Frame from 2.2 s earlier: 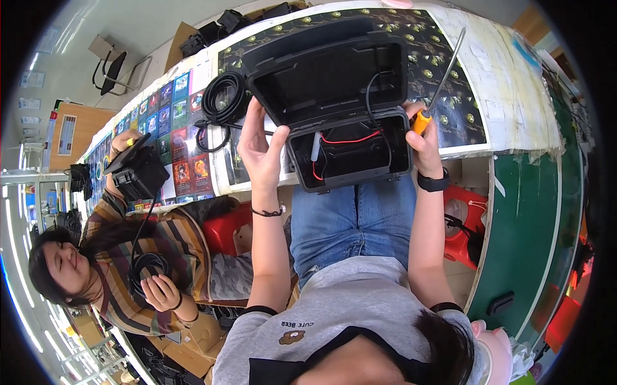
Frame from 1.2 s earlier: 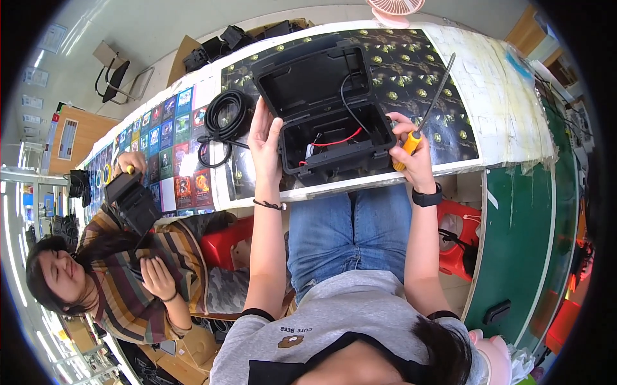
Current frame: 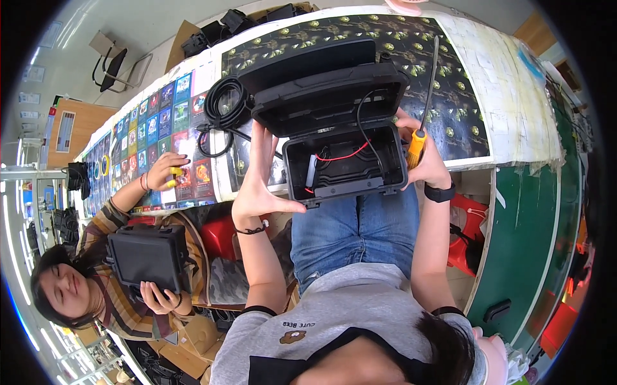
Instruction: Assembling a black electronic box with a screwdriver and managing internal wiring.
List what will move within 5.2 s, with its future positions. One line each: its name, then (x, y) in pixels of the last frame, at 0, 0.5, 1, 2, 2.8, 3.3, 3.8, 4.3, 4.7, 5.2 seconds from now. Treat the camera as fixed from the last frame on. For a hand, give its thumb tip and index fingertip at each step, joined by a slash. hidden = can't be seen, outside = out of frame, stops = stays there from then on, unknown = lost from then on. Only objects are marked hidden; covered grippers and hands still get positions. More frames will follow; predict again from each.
black hinged electronic box: (335, 127) (326, 122) (330, 122) (328, 127) (338, 118) (328, 101) (332, 97) (330, 101) (338, 107) (346, 102)
long yellow-handled screwdriver: (421, 129) (417, 120) (418, 124) (416, 131) (383, 50) (372, 47) (366, 51) (373, 60) (375, 62) (367, 55)
left hand: (307, 220)/(254, 116) (301, 189)/(249, 113) (277, 140)/(259, 109) (312, 142)/(273, 116) (319, 118)/(287, 93) (318, 114)/(277, 101) (317, 116)/(293, 101) (301, 116)/(288, 105) (335, 58)/(325, 45) (332, 68)/(321, 51)
right hand: (397, 187)/(395, 119) (394, 165)/(392, 105) (394, 156)/(390, 118) (393, 137)/(388, 119) (378, 53)/(385, 40) (373, 57)/(373, 43) (371, 59)/(371, 48) (376, 67)/(377, 55) (377, 68)/(379, 54) (369, 62)/(373, 51)

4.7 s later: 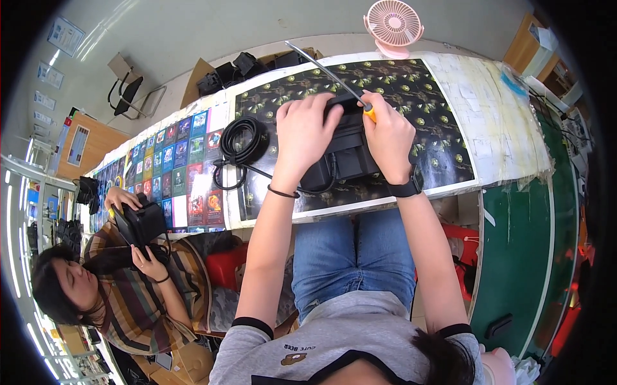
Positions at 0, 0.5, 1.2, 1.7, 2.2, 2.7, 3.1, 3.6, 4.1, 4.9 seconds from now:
black hinged electronic box: (335, 146) (345, 142) (353, 141) (349, 135) (344, 136) (343, 134) (341, 134) (341, 135) (340, 134) (332, 134)
long yellow-handled screwdriver: (365, 106) (359, 100) (352, 89) (401, 174) (377, 210) (374, 208) (372, 208) (366, 208) (354, 215) (352, 215)
left hand: (333, 104)/(325, 93) (331, 113)/(322, 99) (334, 149)/(333, 94) (345, 134)/(328, 93) (316, 107)/(309, 94) (317, 115)/(306, 98) (315, 115)/(304, 98) (312, 114)/(304, 97) (305, 116)/(300, 97) (298, 119)/(290, 102)
right hand: (367, 111)/(368, 99) (361, 107)/(364, 97) (354, 95)/(357, 86) (397, 180)/(406, 162) (383, 230)/(382, 204) (383, 233)/(374, 203) (380, 234)/(369, 203) (373, 225)/(363, 200) (361, 237)/(356, 208) (356, 244)/(350, 209)

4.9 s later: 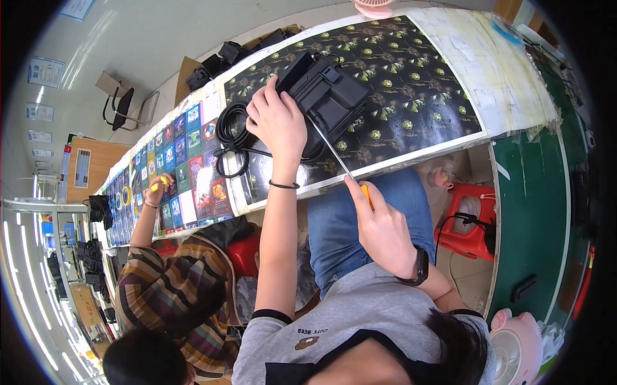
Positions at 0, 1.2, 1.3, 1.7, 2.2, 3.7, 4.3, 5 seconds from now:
black hinged electronic box: (318, 101) (320, 116) (321, 117) (334, 114) (307, 118) (230, 126) stops
black hinged electronic box: hidden (586, 175) (586, 175) (586, 175) (586, 175) (586, 175) hidden (573, 128)
long yellow-handled screwdriver: (356, 183) (393, 202) (413, 177) (423, 132) (475, 83) (568, 182) (572, 172) (567, 125)
left hand: (284, 94)/(273, 79) (282, 114)/(273, 96) (286, 112)/(276, 95) (334, 78)/(326, 60) (367, 98)/(367, 75) (380, 153)/(379, 120) (387, 159)/(382, 126) (389, 156)/(384, 122)
right hand: (365, 212)/(352, 177) (402, 223)/(391, 226) (419, 203)/(413, 208) (409, 150)/(405, 150) (465, 90)/(490, 76) (565, 180)/(569, 182) (567, 177)/(573, 182) (556, 117)/(554, 120)

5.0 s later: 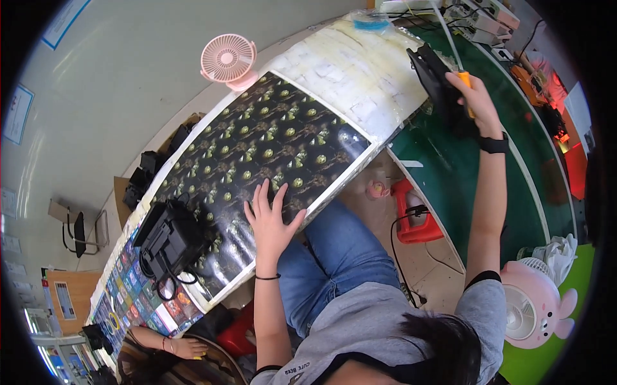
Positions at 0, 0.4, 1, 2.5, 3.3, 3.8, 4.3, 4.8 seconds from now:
black hinged electronic box: (443, 91) (390, 113) (370, 126) (237, 199) (243, 193) (237, 197) stops
long yellow-handled screwdriver: (462, 71) (325, 60) (456, 92) (264, 136) (290, 124) (286, 131) (283, 137) (284, 139)
coiled black cable: hidden (405, 116) (401, 117) (214, 221) (168, 233) (179, 249) stops
red wire with white connector: hidden (416, 101) (421, 100) (259, 185) (276, 173) (277, 193) (277, 193) (266, 205)
left hand: (303, 211)/(284, 185) (304, 207)/(286, 183) (305, 207)/(287, 185) (250, 214)/(224, 198) (193, 226)/(181, 225) (268, 256)/(252, 246) (264, 235)/(241, 221) (281, 240)/(269, 225)
right hand: (446, 74)/(447, 77) (318, 75)/(310, 69) (446, 88)/(445, 94) (272, 140)/(266, 138) (289, 141)/(282, 127) (286, 151)/(278, 134) (285, 157)/(276, 139) (285, 160)/(277, 143)

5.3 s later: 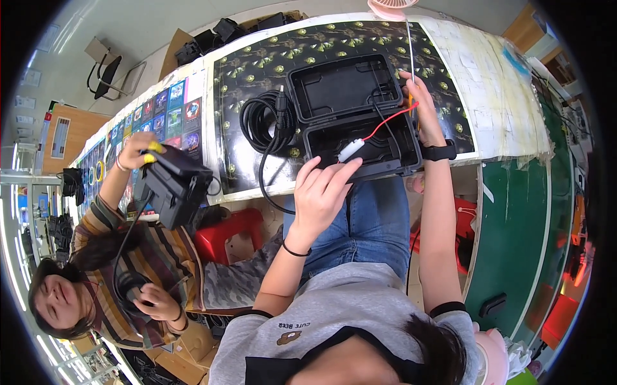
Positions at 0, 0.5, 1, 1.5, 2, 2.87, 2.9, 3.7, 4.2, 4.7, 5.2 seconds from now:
long yellow-handled screwdriver: (413, 87) (410, 84) (418, 85) (421, 85) (431, 85) stops
red wire with white connector: (351, 149) (341, 148) (350, 157) (342, 165) (338, 155) stops
left hand: (346, 181)/(357, 159) (344, 186)/(354, 172) (341, 188)/(348, 158) (341, 189)/(347, 161) (348, 188)/(334, 184) (319, 180)/(312, 159) (330, 191)/(322, 167) (329, 191)/(335, 188) (327, 188)/(331, 186) (325, 186)/(326, 183) (318, 186)/(327, 173)
right hand: (407, 81)/(401, 73) (392, 94)/(395, 76) (399, 100)/(404, 74) (403, 101)/(408, 74) (410, 99)/(418, 72) (409, 94)/(416, 72) (409, 94)/(416, 72) (413, 98)/(419, 70) (412, 105)/(419, 73) (411, 104)/(416, 69) (407, 101)/(416, 74)

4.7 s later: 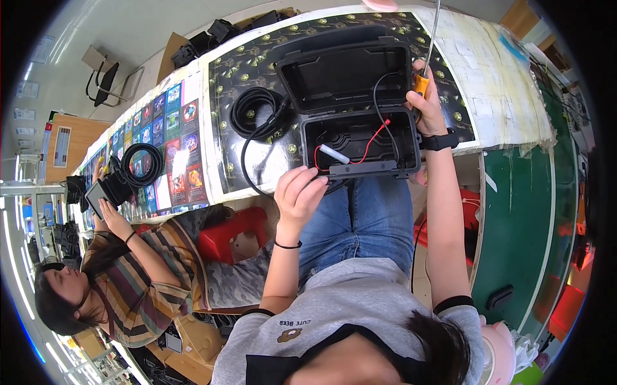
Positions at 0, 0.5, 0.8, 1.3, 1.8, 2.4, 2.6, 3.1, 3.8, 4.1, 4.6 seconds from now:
black hinged electronic box: (353, 111) (352, 110) (351, 112) (351, 124) (365, 139) (372, 150) (373, 150) (363, 150) (362, 106) (362, 102) (351, 117)
long yellow-handled screwdriver: (424, 75) (424, 75) (425, 77) (429, 82) (434, 87) (437, 96) (435, 98) (429, 94) (427, 81) (418, 80) (422, 96)
left hand: (324, 181)/(324, 177) (317, 180)/(325, 167) (320, 180)/(312, 177) (313, 179)/(297, 180) (317, 180)/(307, 185) (313, 180)/(299, 188) (314, 181)/(317, 196) (336, 181)/(359, 183) (339, 120)/(342, 92) (343, 120)/(347, 101) (342, 164)/(331, 164)
right hand: (407, 93)/(410, 58) (403, 91)/(410, 63) (404, 94)/(412, 65) (424, 103)/(413, 72) (428, 97)/(419, 85) (466, 140)/(435, 111) (462, 141)/(432, 112) (454, 146)/(421, 107) (420, 68)/(409, 61) (423, 78)/(405, 58) (427, 129)/(391, 66)

